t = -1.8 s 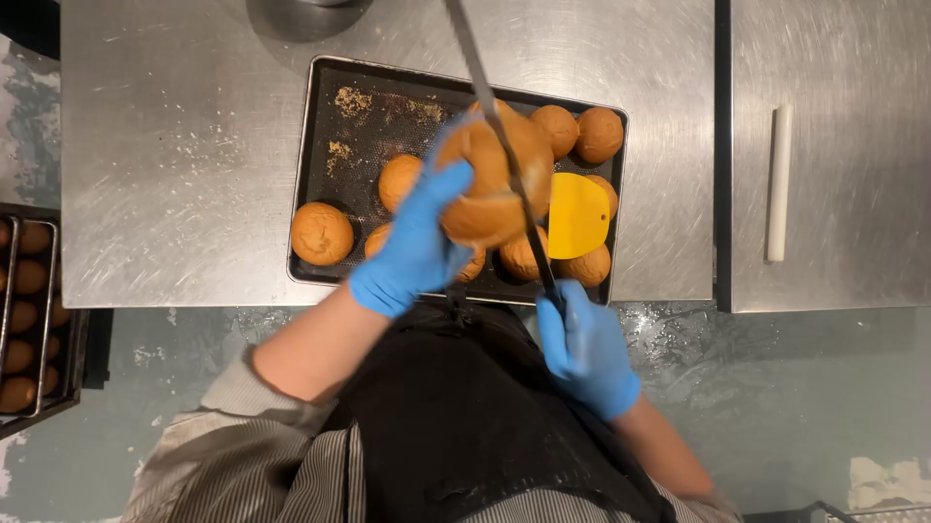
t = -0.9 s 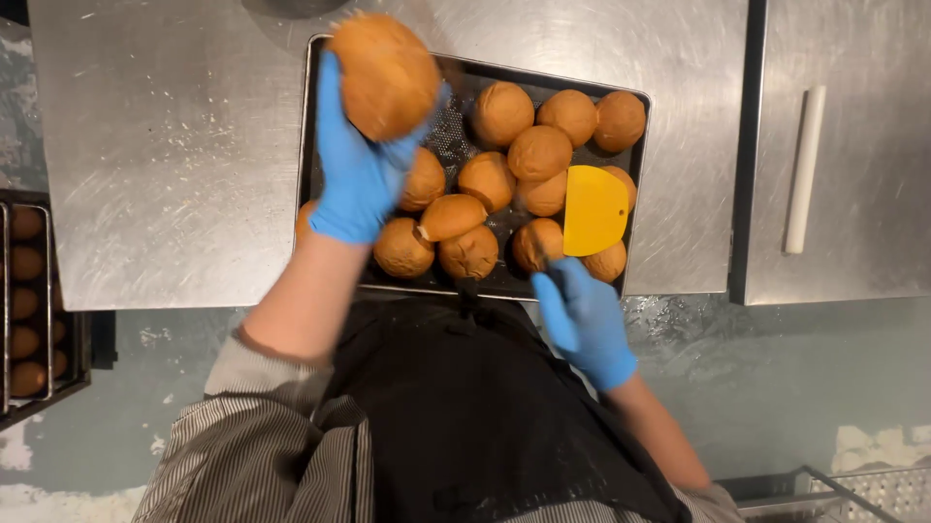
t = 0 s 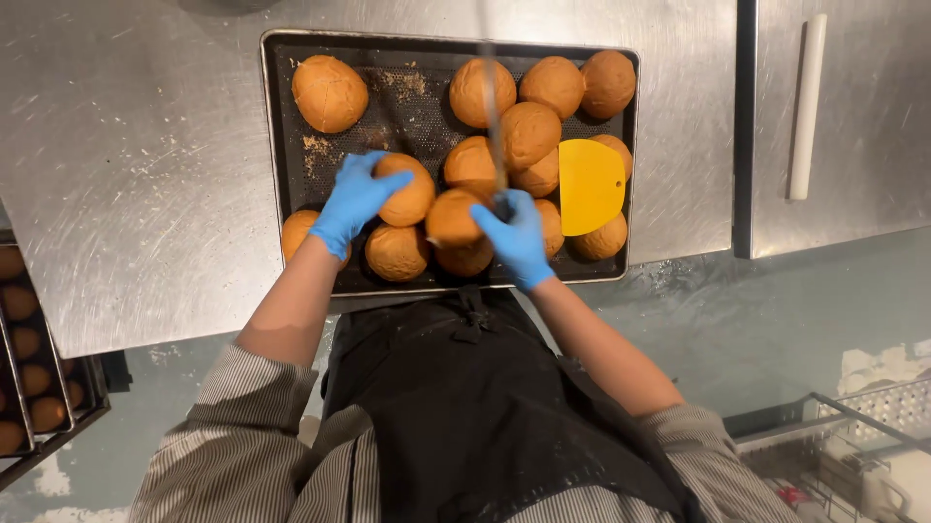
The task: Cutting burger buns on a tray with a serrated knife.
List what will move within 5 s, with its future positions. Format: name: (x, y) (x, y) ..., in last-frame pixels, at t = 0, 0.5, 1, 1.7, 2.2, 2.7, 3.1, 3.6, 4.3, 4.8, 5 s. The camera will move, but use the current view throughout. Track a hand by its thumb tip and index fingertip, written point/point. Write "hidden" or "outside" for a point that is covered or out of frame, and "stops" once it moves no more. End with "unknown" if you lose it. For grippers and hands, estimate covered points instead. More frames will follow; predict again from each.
long serrated knife: (495, 123) (603, 92) (479, 119) (462, 109) (436, 86) (476, 96) (453, 101) (470, 106) (410, 73) (542, 89) (461, 93)
burger bun: (403, 189) (332, 166) (459, 188) (438, 175) (430, 193) (424, 212) (419, 195) (445, 185) (433, 170) (381, 170) (432, 170)
burger bun: (457, 218) (509, 219) stops
left hand: (407, 178)/(386, 155) (275, 131)/(336, 66) (406, 152)/(466, 90) (371, 123)/(459, 72) (348, 145)/(437, 88) (352, 117)/(445, 70) (349, 132)/(434, 75) (400, 166)/(436, 105) (365, 152)/(435, 102) (272, 152)/(371, 47) (355, 155)/(417, 61)
right hand: (475, 210)/(493, 202) (559, 237)/(561, 230) (525, 285)/(531, 277) (519, 306)/(526, 303) (524, 292)/(527, 311) (552, 284)/(561, 287) (546, 296)/(556, 295) (533, 301)/(539, 299) (516, 299)/(530, 302) (557, 315)/(557, 308) (530, 304)/(532, 301)

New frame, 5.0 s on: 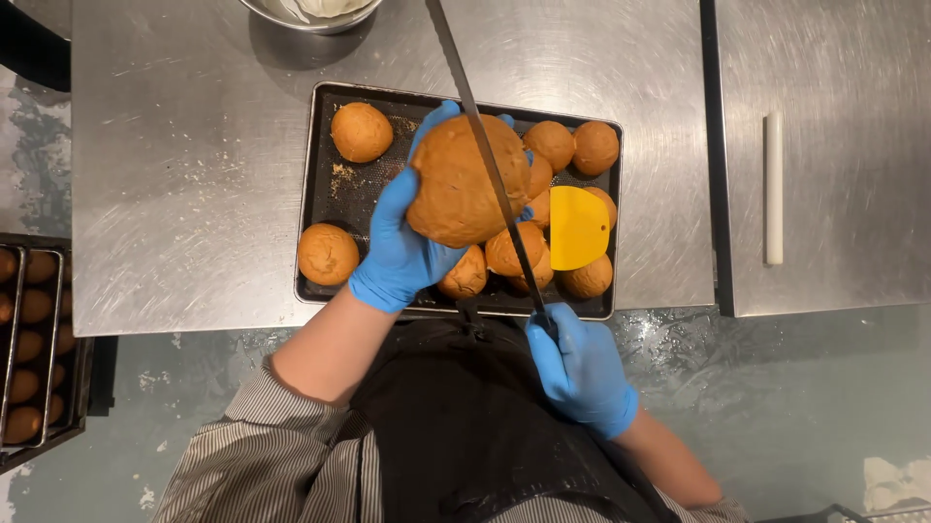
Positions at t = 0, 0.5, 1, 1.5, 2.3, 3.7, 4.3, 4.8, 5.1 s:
long serrated knife: (483, 145) (513, 150) (509, 140) (577, 161) (773, 208) (454, 167) (456, 141) (464, 149) (471, 151)
burger bun: (467, 180) (499, 190) (497, 163) (408, 112) (411, 145) stops
burger bun: (537, 173) (537, 173) (537, 173) (537, 173) (553, 181) (419, 191) (466, 208) (411, 214) (457, 220)
left hand: (405, 173)/(455, 112) (449, 182)/(486, 141) (435, 140)/(480, 103) (363, 92)/(405, 86) (535, 216)/(527, 166) (377, 183)/(439, 136) (420, 213)/(479, 175) (352, 169)/(434, 117) (417, 198)/(458, 145)
right hand: (534, 328)/(536, 326) (531, 322)/(531, 316) (526, 312)/(528, 326) (559, 314)/(559, 324) (637, 313)/(642, 320) (520, 336)/(532, 335) (516, 307)/(532, 312) (538, 325)/(555, 334) (530, 318)/(550, 324)

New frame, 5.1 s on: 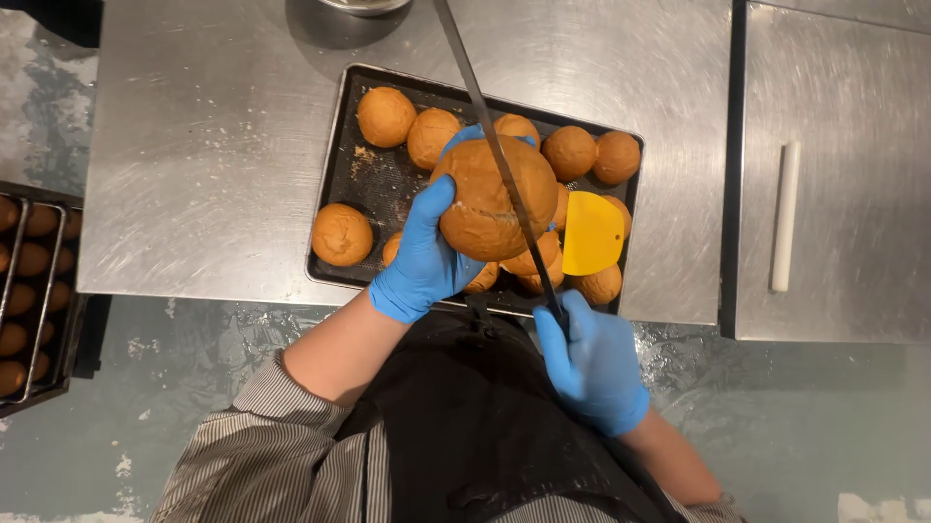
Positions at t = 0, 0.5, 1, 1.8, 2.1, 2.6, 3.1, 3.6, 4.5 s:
long serrated knife: (495, 145) (497, 154) (450, 161) (495, 157) (534, 152) (526, 131) (574, 163) (641, 184) (747, 193)
burger bun: (495, 198) (502, 185) (468, 177) (466, 134) (514, 166) (509, 134) (400, 152) (393, 189) (368, 186)
burger bun: (516, 132) (516, 132) (516, 132) (516, 132) (516, 132) (516, 132) (516, 132) (516, 132) (547, 142)
left hand: (443, 182)/(485, 136) (434, 156)/(493, 143) (396, 132)/(475, 113) (420, 124)/(439, 77) (458, 141)/(493, 114) (450, 114)/(509, 85) (373, 117)/(403, 122) (423, 190)/(387, 139) (519, 174)/(527, 131)
right hand: (538, 316)/(558, 324) (535, 304)/(549, 312) (553, 318)/(572, 315) (545, 333)/(550, 336) (544, 311)/(551, 317) (532, 310)/(536, 313) (570, 307)/(575, 323) (620, 309)/(614, 320) (656, 297)/(659, 302)

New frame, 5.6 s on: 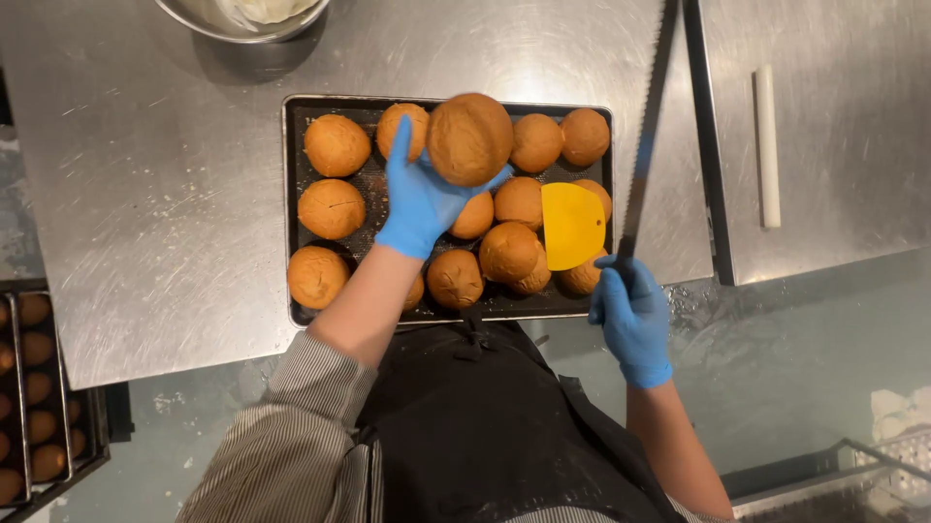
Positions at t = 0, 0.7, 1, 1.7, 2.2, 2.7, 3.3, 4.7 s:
long serrated knife: (649, 123) (440, 161) (450, 167) (396, 180) (417, 170) (413, 168) (402, 160) (433, 158)
burger bun: (468, 139) (421, 228) (440, 243) (402, 265) (401, 228) (412, 239) (422, 246) (397, 178)
left hand: (414, 123)/(458, 114) (401, 221)/(438, 173) (414, 230)/(449, 190) (347, 252)/(413, 174) (344, 200)/(414, 173) (369, 223)/(415, 175) (344, 205)/(428, 162) (330, 156)/(402, 119)
right hand: (609, 274)/(602, 266) (512, 316)/(510, 298) (516, 328)/(518, 321) (512, 334)/(511, 343) (526, 329)/(534, 320) (525, 339)/(533, 330) (513, 320)/(522, 302) (525, 331)/(530, 325)

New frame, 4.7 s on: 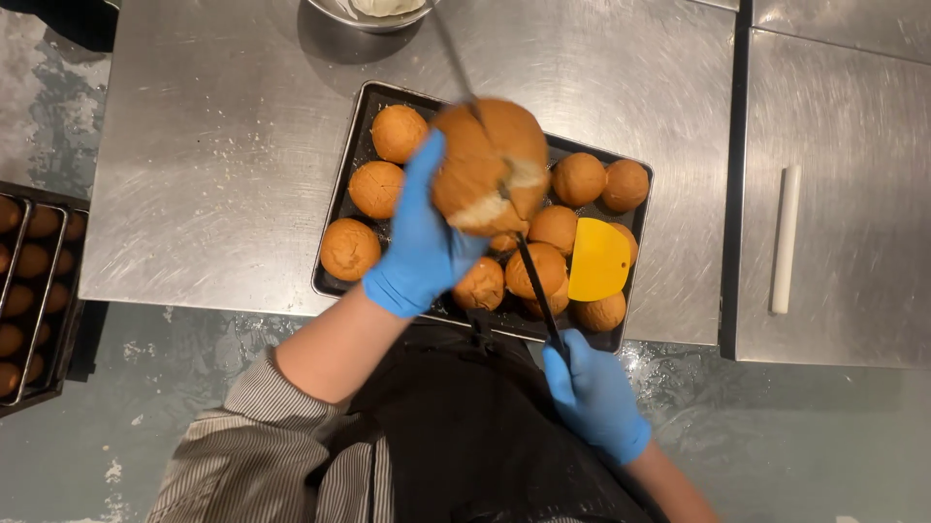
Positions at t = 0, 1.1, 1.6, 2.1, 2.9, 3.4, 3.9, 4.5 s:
long serrated knife: (498, 167) (651, 189) (634, 163) (620, 166) (368, 169) (269, 187) (245, 183) (231, 187)
yellow plastic dough scraper: (599, 259) (599, 259) (599, 259) (599, 259) (610, 228) (602, 232) (520, 174) (514, 192)
burger bun: (487, 167) (452, 193) stops
burger bun: (553, 230) (553, 230) (553, 230) (558, 251) (585, 213) stops
left hand: (426, 137)/(492, 121) (498, 238)/(522, 202) (520, 249)/(532, 201) (542, 252)/(550, 217) (433, 209)/(458, 214) (358, 197)/(389, 196) (340, 197)/(377, 196) (325, 195)/(367, 195)
right hand: (550, 347)/(555, 343) (631, 329)/(623, 338) (620, 296)/(611, 301) (605, 286)/(606, 290) (574, 272)/(601, 237) (608, 230)/(634, 203) (529, 167)/(524, 141) (538, 188)/(523, 171)

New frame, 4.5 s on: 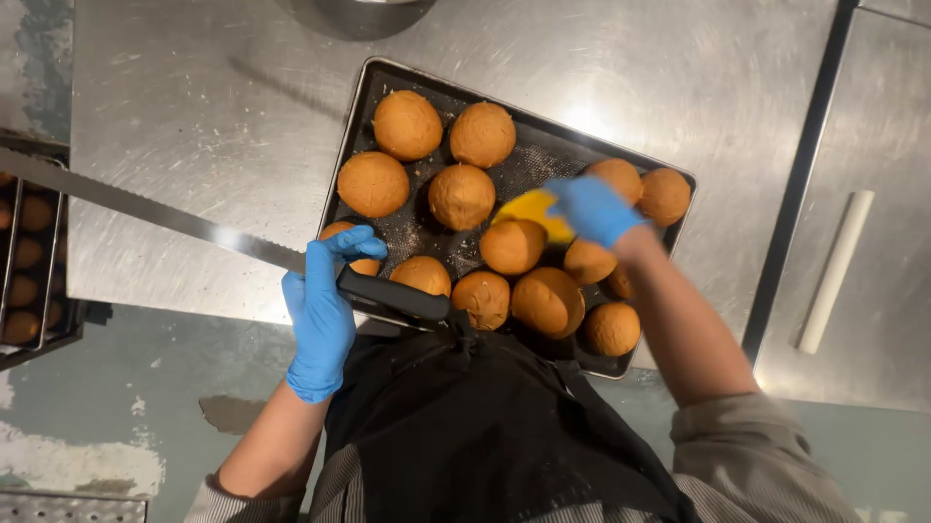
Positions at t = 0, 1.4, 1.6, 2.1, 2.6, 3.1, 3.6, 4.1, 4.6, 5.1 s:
long serrated knife: (211, 232) (209, 237) (211, 222) (470, 194) (684, 196) outside outside outside (868, 186) outside
yellow plastic dough scraper: (531, 212) (559, 210) (535, 201) (544, 305) (572, 332) (567, 301) (428, 174) (402, 165) stops
burger bun: (615, 180) (612, 224) (597, 226) (559, 192) (559, 192) (559, 192) (559, 192) (559, 191) (610, 295) (458, 269)
left hand: (316, 239)/(364, 232) (347, 250)/(388, 245) (360, 246)/(401, 241) (522, 223)/(557, 230) (700, 299)/(711, 298) (557, 287)/(566, 264) (409, 144)/(399, 115) (550, 216)/(573, 155) (607, 343)/(624, 222) (382, 244)/(468, 203)
right hand: (558, 207)/(545, 185) (584, 196)/(576, 181) (559, 190)/(548, 180) (576, 281)/(582, 254) (646, 332)/(623, 335) (769, 381)/(720, 351) (813, 405)/(767, 378) (740, 394)/(752, 389) (653, 306)/(655, 285) (577, 269)/(570, 249)

